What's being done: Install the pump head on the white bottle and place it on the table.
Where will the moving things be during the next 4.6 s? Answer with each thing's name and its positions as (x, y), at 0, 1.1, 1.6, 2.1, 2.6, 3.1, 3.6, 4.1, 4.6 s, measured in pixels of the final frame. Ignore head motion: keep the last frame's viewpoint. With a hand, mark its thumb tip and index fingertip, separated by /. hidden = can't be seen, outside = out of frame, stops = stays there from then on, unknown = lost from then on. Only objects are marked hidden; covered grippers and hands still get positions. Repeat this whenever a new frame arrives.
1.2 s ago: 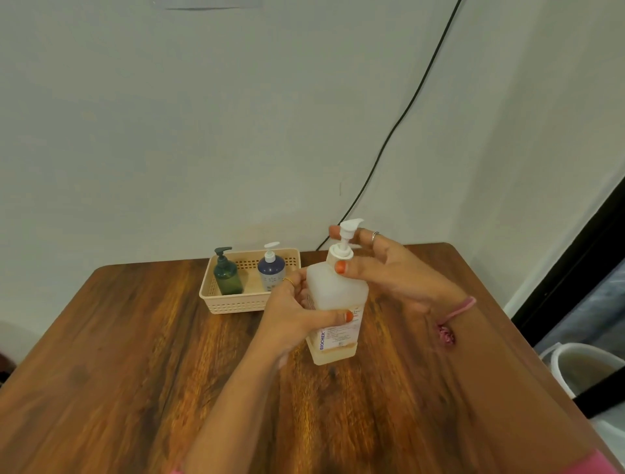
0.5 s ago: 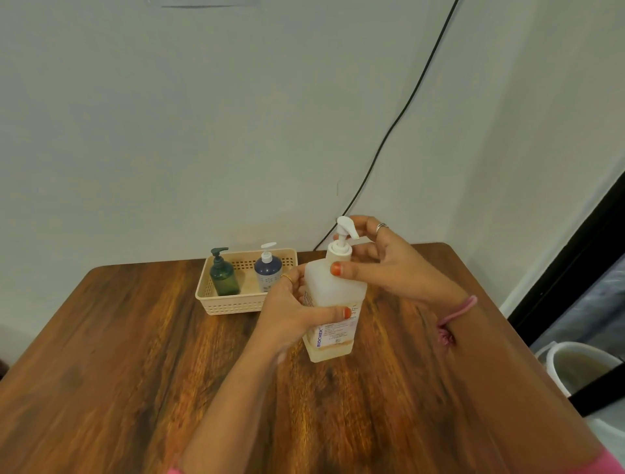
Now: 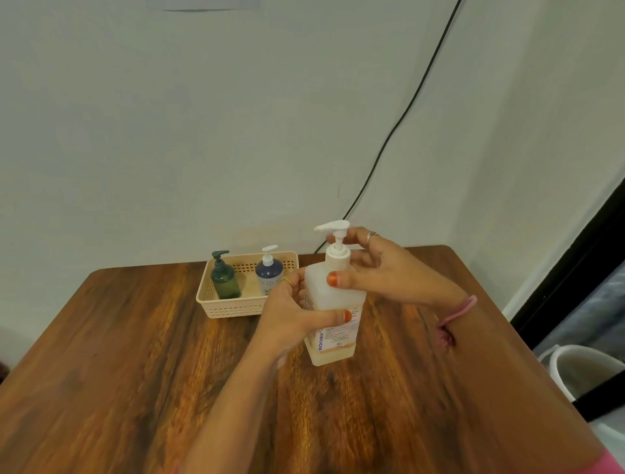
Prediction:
large translucent white bottle: (333, 313) (338, 305) (336, 306) (337, 306) (334, 304) (330, 302) (326, 304) (327, 294) (338, 269)
left hand: (350, 320)/(323, 273) (352, 313)/(328, 266) (354, 314)/(327, 266) (353, 313)/(328, 266) (352, 311)/(326, 267) (347, 307)/(323, 263) (343, 311)/(319, 268) (339, 302)/(308, 264) (336, 273)/(322, 253)
right hand: (329, 277)/(326, 245) (324, 261)/(338, 237) (325, 265)/(338, 246) (323, 261)/(340, 247) (319, 262)/(343, 251) (320, 262)/(335, 244) (322, 268)/(325, 249) (348, 290)/(343, 270) (348, 264)/(349, 253)

